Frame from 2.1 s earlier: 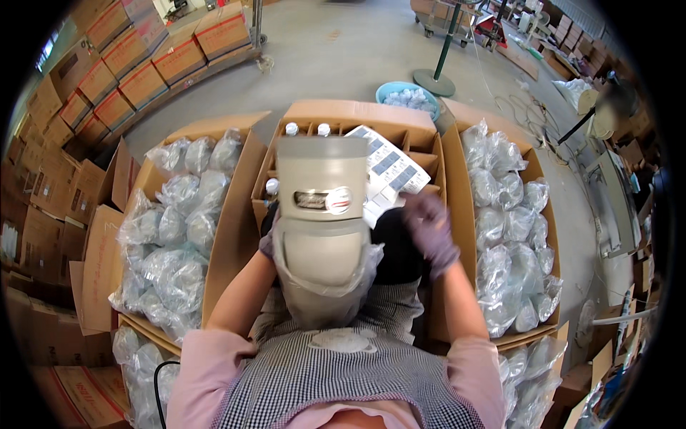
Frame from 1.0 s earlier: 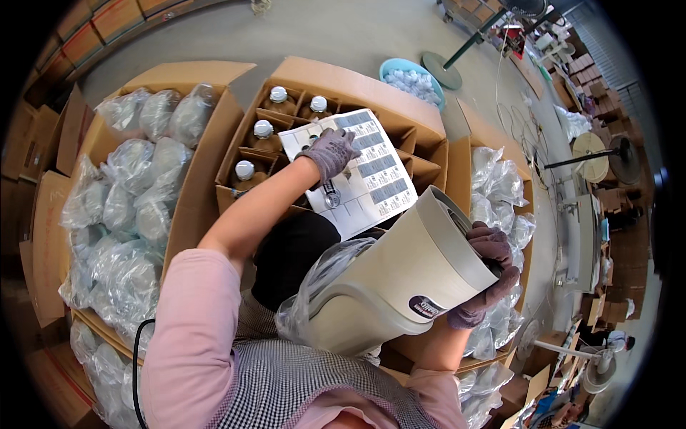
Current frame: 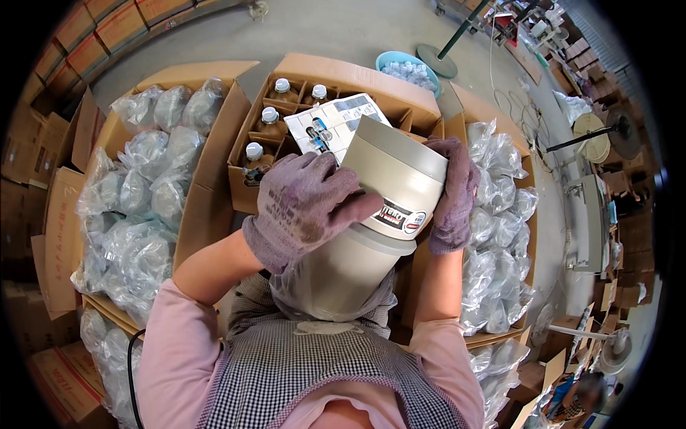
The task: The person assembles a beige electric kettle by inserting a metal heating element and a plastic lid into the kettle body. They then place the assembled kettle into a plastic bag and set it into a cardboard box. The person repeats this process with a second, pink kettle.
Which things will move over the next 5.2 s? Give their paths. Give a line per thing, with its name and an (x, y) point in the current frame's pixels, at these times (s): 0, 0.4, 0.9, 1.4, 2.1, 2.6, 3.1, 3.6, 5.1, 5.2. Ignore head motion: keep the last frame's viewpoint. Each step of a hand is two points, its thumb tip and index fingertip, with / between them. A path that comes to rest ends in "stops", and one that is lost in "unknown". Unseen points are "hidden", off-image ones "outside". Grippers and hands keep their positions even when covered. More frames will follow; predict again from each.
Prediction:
beige kettle body: (364, 231) (368, 221) (394, 234) (398, 233) (379, 232) (367, 235) (373, 248) (374, 254) (386, 234) (389, 233)
grey round threaded lid: (403, 146) (423, 153) (451, 172) (455, 173) (449, 174) (403, 156) (402, 155) (401, 153) (431, 168) (436, 170)
white label sheet: (332, 127) (332, 127) (354, 131) (367, 127) stops
dark oval brand sticker: (398, 219) (334, 130) (343, 147) (365, 153) stops
blue and white barcode sticker: hidden hidden hidden hidden hidden (385, 211) (391, 200) (405, 210) hidden hidden
yellow-handled scraper knife: hidden hidden hidden hidden (348, 171) (341, 302) hidden hidden hidden hidden
left hand: (358, 198)/(353, 188) (332, 139)/(315, 135) (333, 145)/(310, 133) (314, 131)/(301, 134) (360, 190)/(372, 178) (361, 291)/(346, 255) (359, 185)/(358, 174) (389, 205)/(379, 198) (351, 141)/(333, 136) (355, 149)/(339, 140)
right hand: (448, 149)/(427, 152) (480, 158)/(456, 138) (415, 147)/(425, 127) (408, 146)/(419, 129) (516, 181)/(480, 187) (452, 145)/(427, 139) (440, 151)/(426, 143) (435, 154)/(425, 147) (474, 195)/(453, 176) (478, 202)/(459, 178)

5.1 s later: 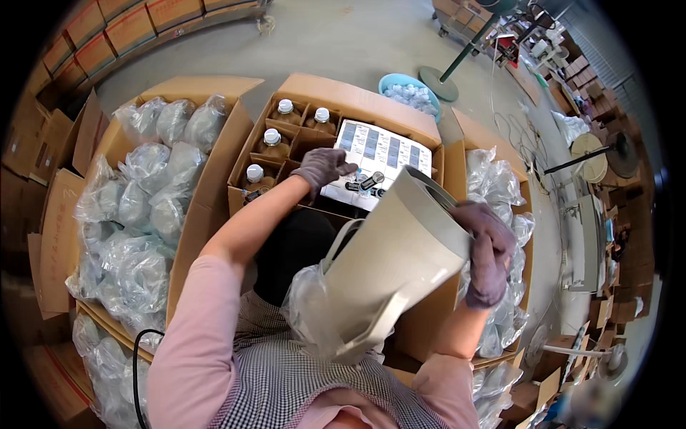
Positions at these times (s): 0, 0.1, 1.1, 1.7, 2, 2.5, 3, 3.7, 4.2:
beige kettle body: (386, 268) (388, 267) (390, 232) stops
grey round threaded lid: (434, 207) (438, 208) (428, 158) stops
white label sheet: (378, 164) (378, 164) (376, 161) (371, 158) (369, 167) stops
left hand: (355, 169)/(338, 163) (359, 176)/(343, 167) (337, 174)/(330, 171) (353, 179)/(351, 175) (346, 153)/(342, 137) (347, 154)/(345, 140) (344, 154)/(342, 140) (339, 153)/(339, 143) (335, 153)/(331, 141)
right hand: (474, 235)/(454, 214) (477, 242)/(460, 217) (352, 196)/(350, 177) (369, 154)/(374, 145) (353, 156)/(362, 138) (351, 158)/(355, 144) (348, 157)/(353, 137) (345, 158)/(349, 148) (344, 155)/(344, 145)

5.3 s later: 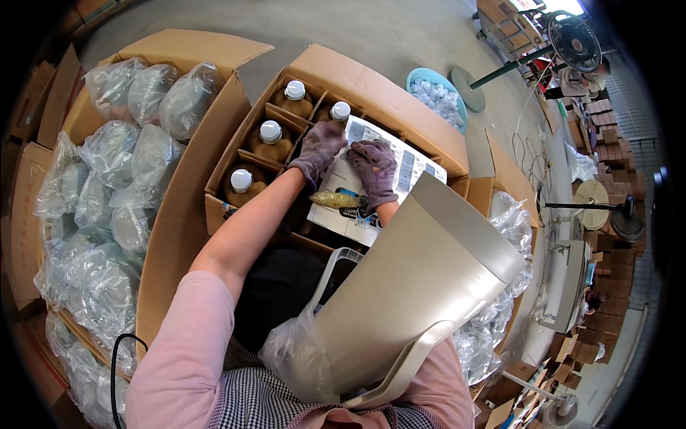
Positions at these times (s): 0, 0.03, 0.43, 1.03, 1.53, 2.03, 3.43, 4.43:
left hand: (346, 142)/(339, 132) (346, 143)/(339, 133) (348, 139)/(336, 128) (349, 139)/(337, 128) (347, 140)/(334, 128) (347, 140)/(336, 134) (345, 139)/(333, 132) (350, 159)/(344, 149)

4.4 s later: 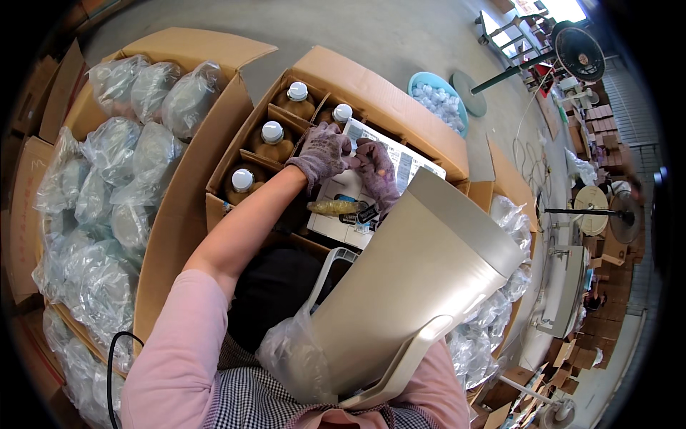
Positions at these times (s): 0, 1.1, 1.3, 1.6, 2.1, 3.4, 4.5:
beige kettle body: (394, 292) (339, 282) (337, 288) (336, 291) (337, 295) (334, 302) (338, 319)
grey round threaded lid: (467, 221) (439, 225) (434, 250) (438, 258) (434, 263) (421, 266) (425, 325)
white label sheet: (375, 182) (430, 274) stops
white barcode label: (354, 157) (420, 300) (423, 317) (414, 309) (406, 301) (387, 295) hidden
left hand: (351, 161)/(345, 151) (380, 293)/(376, 286) (392, 313)/(386, 302) (383, 306)/(376, 294) (380, 302)/(375, 289) (388, 277)/(398, 190) (348, 248)/(371, 225)
right hand: (358, 156)/(359, 147) (458, 249)/(452, 210) (469, 254)/(445, 217) (457, 275)/(443, 221) (425, 308)/(441, 236) (417, 321)/(436, 243) (520, 353)/(462, 343)

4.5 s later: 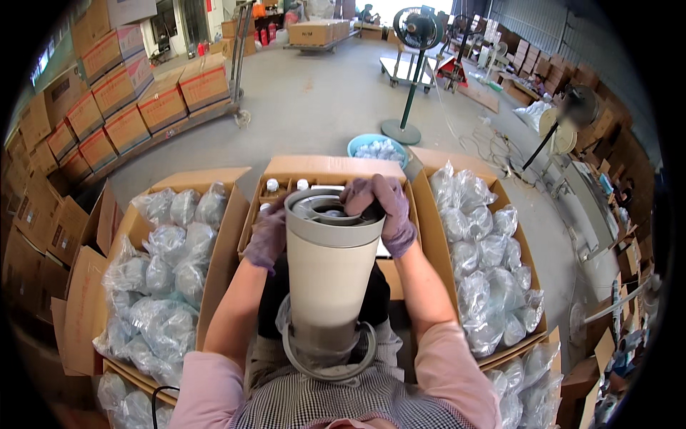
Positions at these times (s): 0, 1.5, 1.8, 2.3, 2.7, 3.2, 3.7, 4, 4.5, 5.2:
beige kettle body: (329, 279) (342, 266) (342, 266) (342, 266) (342, 266) (342, 266) (342, 266) (339, 264) (338, 273) (338, 292)
grey round threaded lid: (333, 212) (318, 158) (347, 167) (331, 176) (275, 187) (261, 217) (277, 206) (290, 199) (317, 182) (319, 198)
shiny silver inner flask: (302, 187) (302, 187) (302, 187) (302, 187) (300, 187) (297, 188) (327, 146) (352, 171) (341, 213) (338, 232)
left hand: (300, 217)/(308, 206) (301, 164)/(314, 159) (344, 202)/(351, 181) (344, 211)/(324, 167) (276, 207)/(257, 184) (253, 192)/(263, 202) (290, 138)/(322, 140) (317, 192)/(326, 180) (313, 206)/(321, 199) (317, 222)/(324, 213)
right hand: (376, 181)/(353, 205) (326, 177)/(336, 143) (332, 187)/(341, 155) (326, 193)/(327, 175) (311, 183)/(309, 185) (293, 179)/(294, 166) (367, 138)/(367, 114) (371, 151)/(369, 128) (353, 221)/(337, 205) (356, 243)/(326, 240)

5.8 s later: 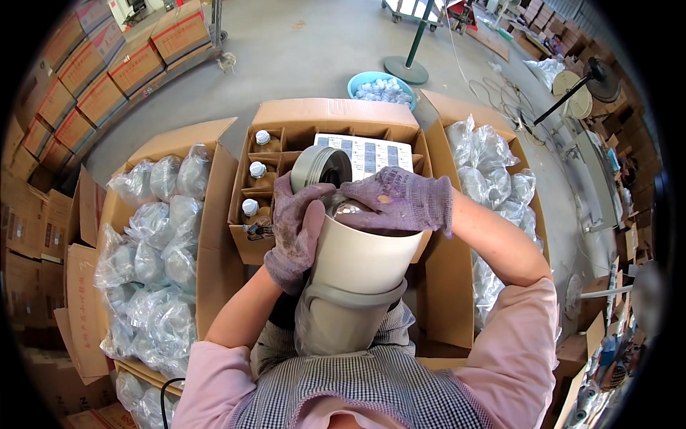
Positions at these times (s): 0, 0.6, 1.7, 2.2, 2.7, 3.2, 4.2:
grey round threaded lid: (322, 172) (323, 177) (271, 179) (274, 174) stops
shiny silver inner flask: (352, 209) (355, 209) (362, 205) (363, 196) (362, 221) stops
left hand: (324, 204)/(329, 187) (324, 207)/(334, 194) (258, 174)/(252, 160) (346, 217)/(358, 174) (347, 229)/(354, 204) (349, 235)/(357, 204) (350, 241)/(352, 214)
right hand: (351, 225)/(336, 199) (358, 227)/(338, 222) (386, 259)/(380, 192) (389, 245)/(380, 184) (370, 251)/(370, 204) (374, 247)/(373, 204) (368, 250)/(367, 206)

